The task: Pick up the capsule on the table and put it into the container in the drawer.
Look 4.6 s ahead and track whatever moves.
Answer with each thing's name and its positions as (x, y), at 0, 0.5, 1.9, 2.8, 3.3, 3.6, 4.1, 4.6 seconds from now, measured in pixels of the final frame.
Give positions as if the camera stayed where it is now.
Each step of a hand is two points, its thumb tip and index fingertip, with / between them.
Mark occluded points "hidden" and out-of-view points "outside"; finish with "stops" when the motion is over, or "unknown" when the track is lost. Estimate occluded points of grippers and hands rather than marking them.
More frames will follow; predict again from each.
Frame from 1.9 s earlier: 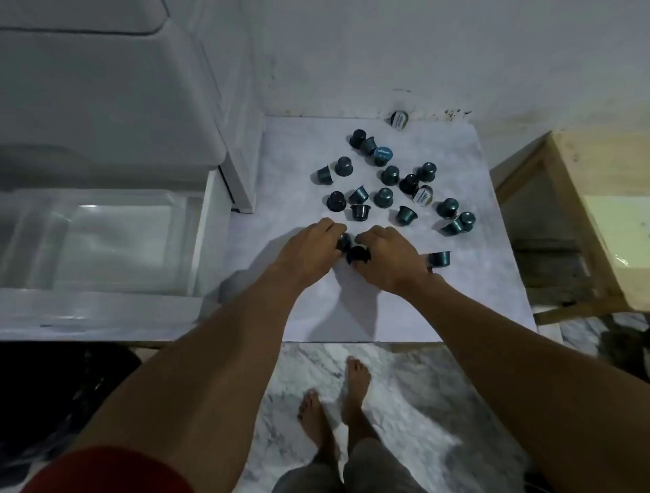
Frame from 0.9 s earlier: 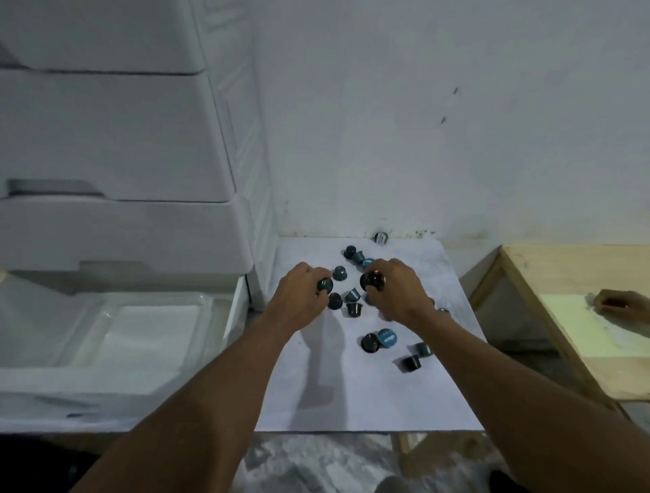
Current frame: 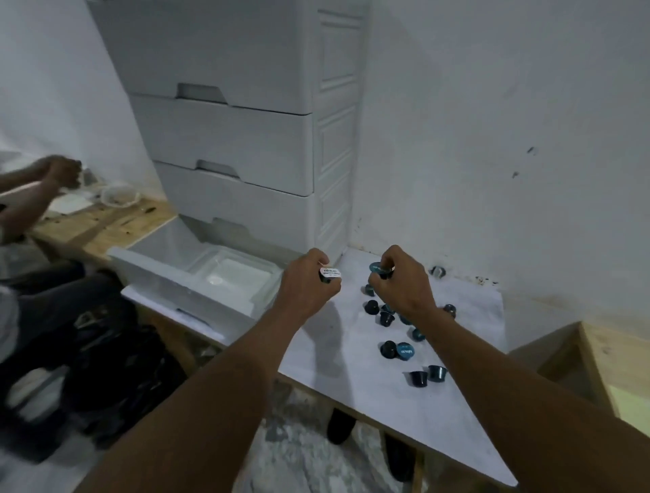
dark teal capsule with white lid: (329, 274) (216, 263) (185, 259) (181, 272) (168, 276) stops
black capsule with blue lid: (381, 269) (269, 252) (211, 264) (194, 275) (185, 281) (180, 280) stops
left hand: (338, 278)/(327, 268) (229, 272)/(223, 267) (188, 272)/(200, 262) (183, 286)/(197, 280) (180, 282)/(189, 281) (180, 279)/(189, 279) (180, 281)/(190, 279) (201, 252)/(209, 249)
right hand: (375, 275)/(383, 270) (263, 262)/(269, 247) (212, 276)/(217, 266) (196, 288)/(206, 282) (197, 290)/(198, 286) (195, 290)/(194, 286) (192, 289)/(194, 285) (214, 261)/(228, 261)

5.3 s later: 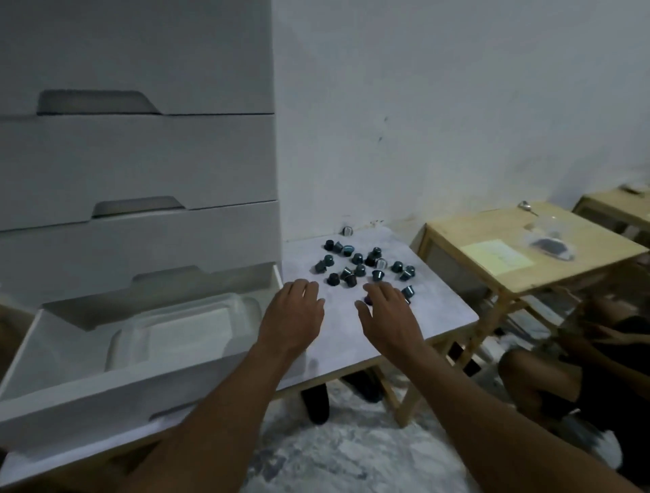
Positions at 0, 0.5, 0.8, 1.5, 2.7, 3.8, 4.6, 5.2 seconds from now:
black capsule with blue lid: (378, 303) (378, 303) (378, 303) (378, 302) (351, 294) (193, 316) (192, 348) (190, 363)
dark teal capsule with blue lid: (387, 296) (387, 296) (387, 296) (386, 293) (385, 280) (232, 298) (219, 338) (214, 354)
left hand: (319, 303)/(313, 298) (383, 302)/(378, 294) (381, 301)/(376, 292) (377, 298)/(375, 286) (369, 295)/(348, 281) (208, 318)/(194, 305) (190, 356)/(198, 340) (186, 356)/(194, 350)
right hand: (359, 303)/(366, 288) (421, 299)/(424, 286) (402, 288)/(404, 277) (388, 292)/(386, 291) (386, 285)/(376, 267) (236, 306)/(225, 296) (214, 345)/(209, 334) (212, 348)/(208, 346)

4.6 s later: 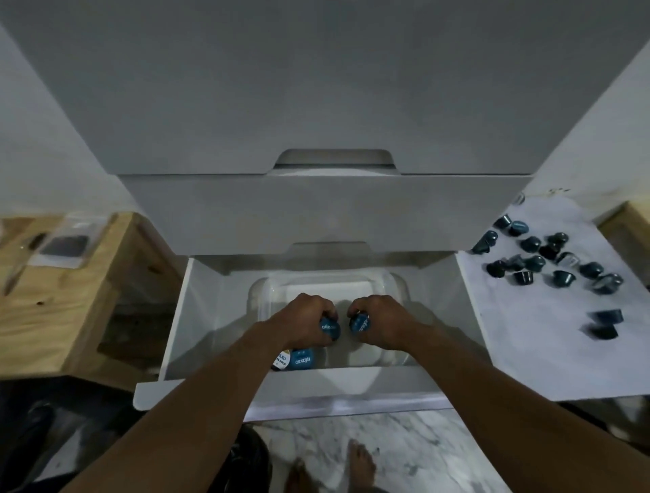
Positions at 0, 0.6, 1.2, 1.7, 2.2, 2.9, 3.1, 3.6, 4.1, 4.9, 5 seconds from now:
black capsule with blue lid: (329, 327) (327, 346) (326, 358) (326, 352) stops
dark teal capsule with blue lid: (360, 322) (354, 341) (348, 357) (350, 351) stops
black capsule with blue lid: (497, 268) (497, 268) (497, 268) (497, 268) (497, 268) (497, 268) (497, 268) (497, 268) (500, 272) (546, 256) (562, 256)
black capsule with blue lid: (523, 278) (523, 278) (523, 278) (523, 278) (523, 278) (523, 278) (523, 278) (523, 278) (523, 278) (576, 262) (595, 261)
left hand: (331, 341)/(336, 319) (325, 338)/(332, 331) (327, 351)/(334, 344) (329, 310)/(319, 300) (386, 304)/(375, 285) (564, 309)/(560, 293) (574, 301)/(571, 288) (532, 280)/(518, 281) (506, 278)/(509, 266) (564, 261)/(563, 248) (592, 264)/(586, 249)
right hand: (358, 333)/(349, 314) (355, 336)/(348, 330) (359, 350)/(345, 344) (355, 309)/(357, 295) (430, 310)/(439, 292) outside outside (597, 284)/(593, 268) (533, 274)/(528, 268) (592, 272)/(586, 245) (610, 274)/(607, 245)

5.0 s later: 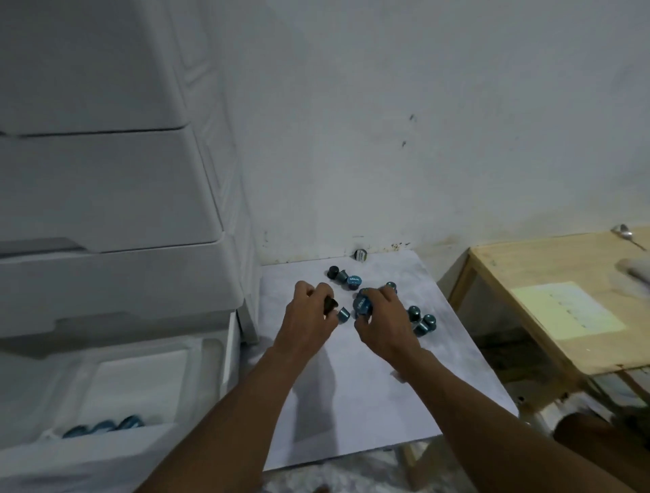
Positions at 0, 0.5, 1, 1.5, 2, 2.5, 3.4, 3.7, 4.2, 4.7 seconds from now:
black capsule with blue lid: (329, 304) (291, 304) (199, 314) (80, 357) (101, 370) (134, 385) (151, 405) (156, 410) (158, 427) (155, 430)
black capsule with blue lid: (363, 305) (340, 299) (259, 312) (149, 350) (150, 354) (164, 376) (169, 394) (174, 399) (176, 414) (173, 424)
left hand: (335, 309)/(332, 296) (298, 323)/(293, 291) (210, 324)/(187, 293) (72, 388)/(63, 356) (87, 396)/(93, 361) (117, 407)/(131, 377) (134, 397)/(149, 385) (140, 399)/(152, 391) (141, 419)/(154, 409) (139, 424)/(151, 409)
right hand: (360, 316)/(361, 289) (333, 319)/(335, 284) (244, 329)/(250, 288) (123, 369)/(130, 334) (131, 374)/(131, 346) (146, 388)/(147, 371) (161, 389)/(163, 391) (169, 389)/(164, 388) (165, 402)/(152, 377) (164, 411)/(151, 383)

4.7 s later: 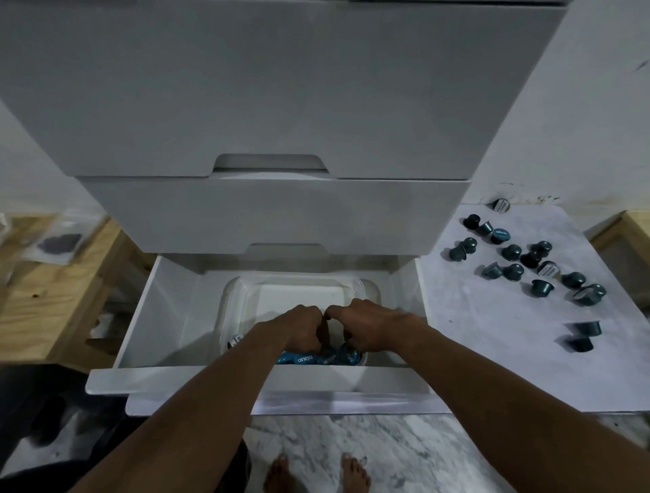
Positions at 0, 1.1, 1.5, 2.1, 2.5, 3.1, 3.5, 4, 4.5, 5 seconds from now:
black capsule with blue lid: (581, 345) (581, 345) (581, 345) (581, 345) (581, 345) (568, 323) (557, 315) (602, 295) (525, 352) (310, 359)
dark teal capsule with blue lid: (588, 328) (588, 328) (588, 328) (588, 328) (588, 328) (587, 320) (591, 320) (624, 289) (562, 329) (372, 330)
left hand: (324, 350)/(324, 337) (319, 310)/(319, 299) (454, 337)/(453, 319) (630, 357)/(627, 339) (612, 364)/(612, 353) (578, 320)/(570, 316) (570, 322)/(559, 298) (628, 305)/(600, 275) (555, 366)/(530, 337) (336, 368)/(305, 337)
right hand: (350, 343)/(328, 314) (398, 325)/(410, 306) (530, 370)/(543, 349) outside outside (588, 321)/(584, 322) (593, 326)/(581, 304) (627, 301)/(611, 276) (569, 345)/(546, 318) (373, 346)/(355, 316)

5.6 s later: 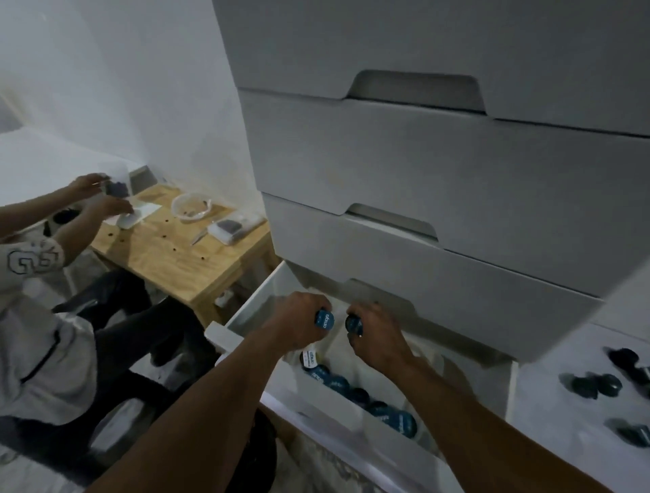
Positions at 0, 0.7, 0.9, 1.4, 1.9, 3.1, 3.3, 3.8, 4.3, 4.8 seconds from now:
black capsule with blue lid: (324, 319) (324, 342) (323, 345) (321, 346) (320, 347) (311, 347) (311, 347) (312, 348) (303, 357) (303, 357)
dark teal capsule with blue lid: (353, 324) (341, 343) (339, 346) (341, 346) (332, 350) (322, 349) (318, 349) (320, 350) (320, 360) (320, 373)
left hand: (329, 327)/(329, 310) (319, 345)/(330, 340) (316, 347)/(328, 342) (310, 360)/(334, 343) (316, 344)/(329, 341) (305, 363)/(318, 348) (306, 360)/(317, 347) (311, 346)/(322, 343) (345, 324)/(351, 317) (598, 448)/(595, 426)
right hand: (353, 334)/(349, 318) (343, 355)/(349, 336) (343, 358)/(349, 340) (344, 358)/(349, 338) (341, 358)/(342, 345) (334, 357)/(337, 351) (335, 356)/(336, 349) (336, 355)/(341, 347) (385, 341)/(397, 340) outside

